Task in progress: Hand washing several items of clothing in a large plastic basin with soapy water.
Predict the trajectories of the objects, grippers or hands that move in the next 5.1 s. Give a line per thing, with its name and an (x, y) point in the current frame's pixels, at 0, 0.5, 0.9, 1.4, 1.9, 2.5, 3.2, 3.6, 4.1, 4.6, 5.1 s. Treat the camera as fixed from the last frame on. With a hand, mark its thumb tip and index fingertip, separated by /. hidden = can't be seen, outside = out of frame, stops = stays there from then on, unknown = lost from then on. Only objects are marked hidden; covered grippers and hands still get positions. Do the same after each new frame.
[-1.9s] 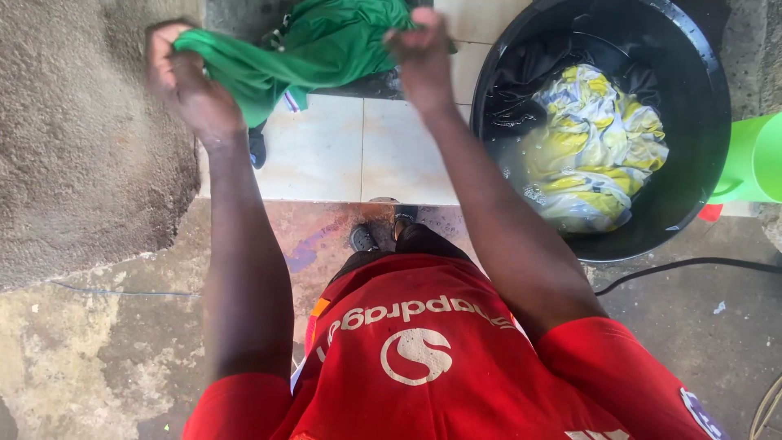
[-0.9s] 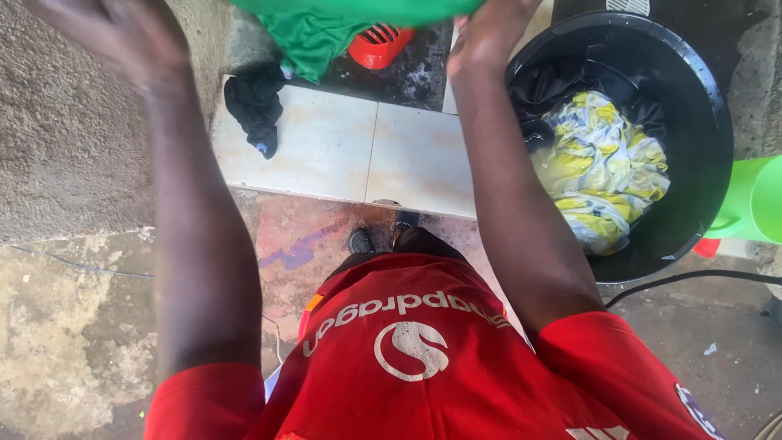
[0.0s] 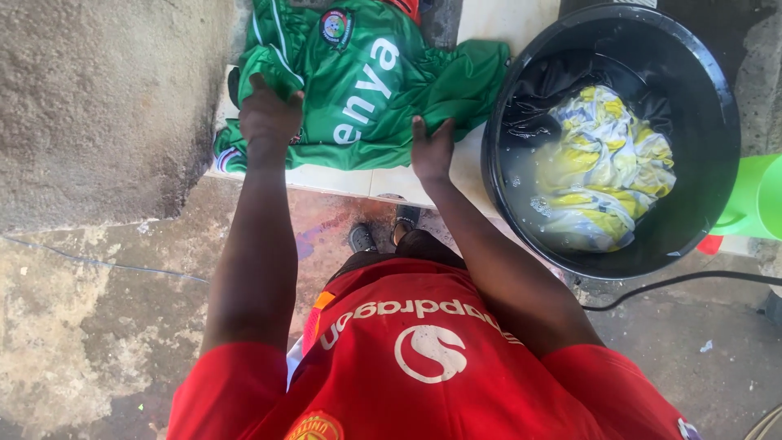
green Kenya jersey: (357, 92) (361, 84) (364, 85) (368, 80) (367, 91) (357, 89) stops
black garment: (533, 108) (533, 108) (533, 108) (533, 108) (533, 108) (533, 108) (533, 108) (533, 108) (500, 111) (504, 116) (458, 118)
left hand: (293, 96)/(260, 87) (281, 90)/(279, 91) (403, 168)/(405, 149) (371, 113)/(362, 97) (339, 110)/(305, 74) (349, 130)/(317, 95) (414, 74)/(402, 49) (530, 70)/(533, 47) (497, 130)/(485, 71) (516, 126)/(495, 120) (485, 66)/(488, 78)
right hand: (416, 117)/(439, 111) (435, 137)/(462, 111) (442, 125)/(464, 120) (414, 155)/(428, 128) (401, 157)/(413, 120) (379, 151)/(386, 111) (431, 94)/(427, 70) (484, 95)/(499, 80) (456, 165)/(455, 158) (516, 96)/(486, 105) (461, 126)/(475, 113)

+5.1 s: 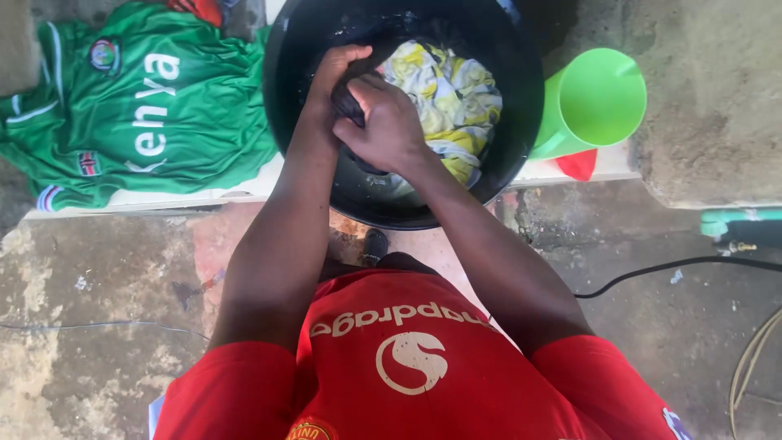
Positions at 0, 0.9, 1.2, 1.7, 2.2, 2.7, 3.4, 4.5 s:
black garment: (349, 103) (411, 139) (412, 142) (410, 105) (403, 97) (406, 109) (400, 141) (388, 135)
left hand: (367, 44)/(374, 55) (393, 50)/(408, 86) (401, 72)/(414, 78) (405, 85)/(360, 42) (386, 109)/(347, 69) (393, 109)/(351, 75) (401, 79)/(406, 80) (379, 85)/(389, 86)
right hand: (344, 109)/(354, 93) (384, 127)/(384, 108) (410, 86)/(418, 100) (356, 150)/(375, 107) (367, 152)/(373, 142) (387, 168)/(379, 154) (411, 97)/(392, 105) (382, 84)/(402, 88)

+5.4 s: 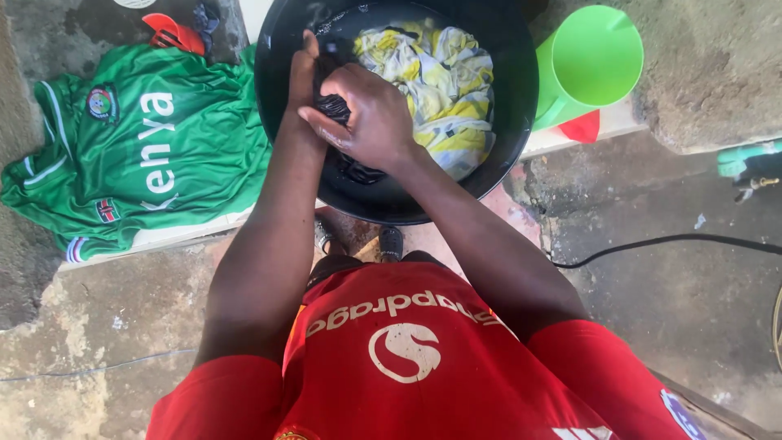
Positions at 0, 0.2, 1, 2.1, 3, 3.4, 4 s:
black garment: (340, 120) (370, 115) (352, 99) (371, 123) (386, 149) (382, 156) (398, 131)
left hand: (307, 35)/(350, 52) (340, 42)/(356, 53) (341, 67)/(363, 79) (327, 32)/(348, 38) (340, 69)/(322, 63) (346, 106)/(325, 104) (327, 62)/(337, 68)
right hand: (311, 107)/(338, 97) (351, 30)/(379, 55) (330, 135)/(335, 135) (315, 127)/(323, 102) (343, 168)/(336, 131) (354, 142)/(340, 115) (311, 83)/(336, 101)

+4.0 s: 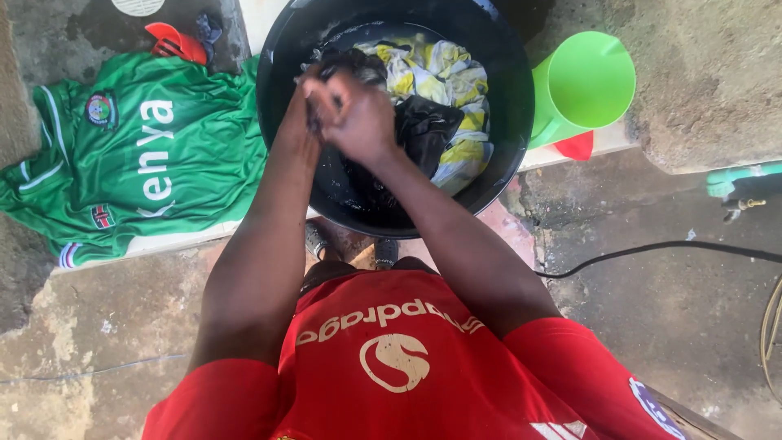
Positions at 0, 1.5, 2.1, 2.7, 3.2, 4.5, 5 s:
black garment: (397, 137) (380, 149) (383, 154) (380, 152) (395, 128) (388, 128) (370, 128)
left hand: (327, 69)/(337, 74) (330, 72)/(309, 63) (350, 78)/(345, 123) (387, 86)/(379, 86) (371, 77)/(393, 117) (335, 89)/(351, 71) (414, 126)/(396, 116)
right hand: (311, 89)/(336, 106) (334, 193)/(333, 164) (351, 99)/(368, 85) (385, 52)/(392, 55) (399, 34)/(416, 47) (315, 134)/(326, 127) (400, 66)/(387, 68)

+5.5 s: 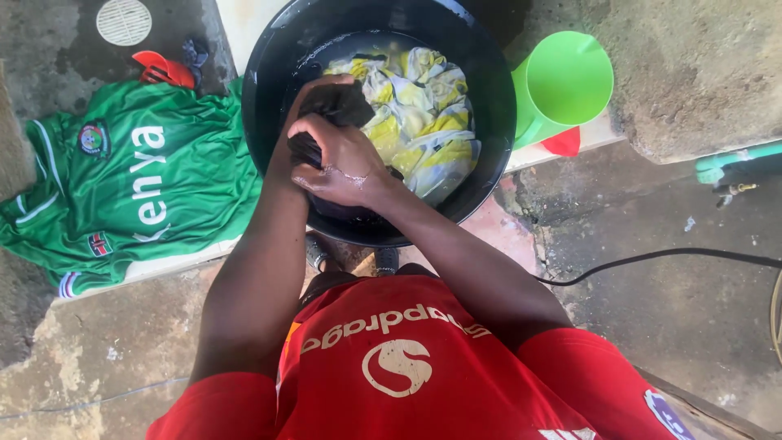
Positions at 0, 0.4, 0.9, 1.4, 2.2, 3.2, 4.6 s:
black garment: (330, 122) (350, 142) (353, 182) (380, 153) (368, 147) (369, 160) (386, 128)
left hand: (326, 60)/(368, 72) (312, 73)/(326, 73) (339, 113)/(310, 94) (320, 78)/(333, 127) (338, 84)/(350, 83) (328, 98)/(353, 149) (360, 56)/(374, 94)
right hand: (311, 156)/(303, 122) (345, 83)/(359, 58) (337, 180)/(323, 149) (348, 107)/(349, 87) (333, 120)/(336, 37) (335, 98)/(344, 79) (386, 63)/(372, 42)

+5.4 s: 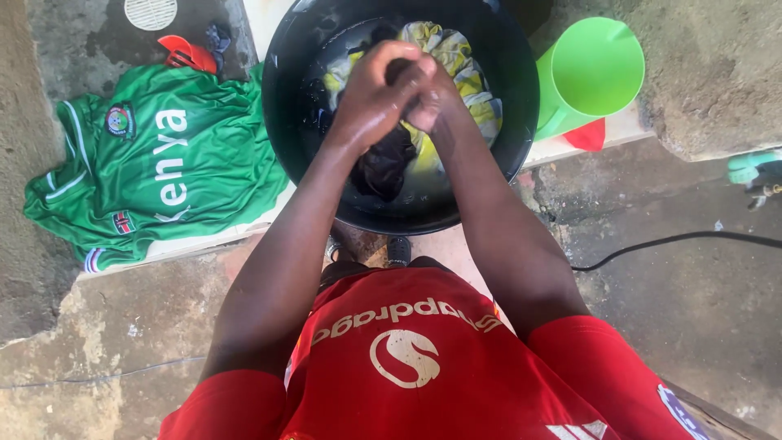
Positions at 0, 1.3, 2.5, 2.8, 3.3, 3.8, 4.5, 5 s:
black garment: (386, 147) (359, 141) (371, 117) (384, 128) (383, 121) (381, 106) (370, 116) (340, 100)
left hand: (420, 65)/(415, 47) (357, 103)/(325, 86) (360, 91)/(374, 81) (384, 113)/(400, 95) (406, 113)/(381, 77) (417, 122)/(367, 57) (404, 114)/(392, 84) (345, 51)/(328, 27)
right hand: (403, 47)/(393, 45) (366, 188)/(351, 142) (380, 24)/(383, 1) (369, 82)/(349, 32) (367, 71)/(381, 44) (356, 53)/(370, 24) (349, 82)/(349, 54) (325, 133)/(356, 31)

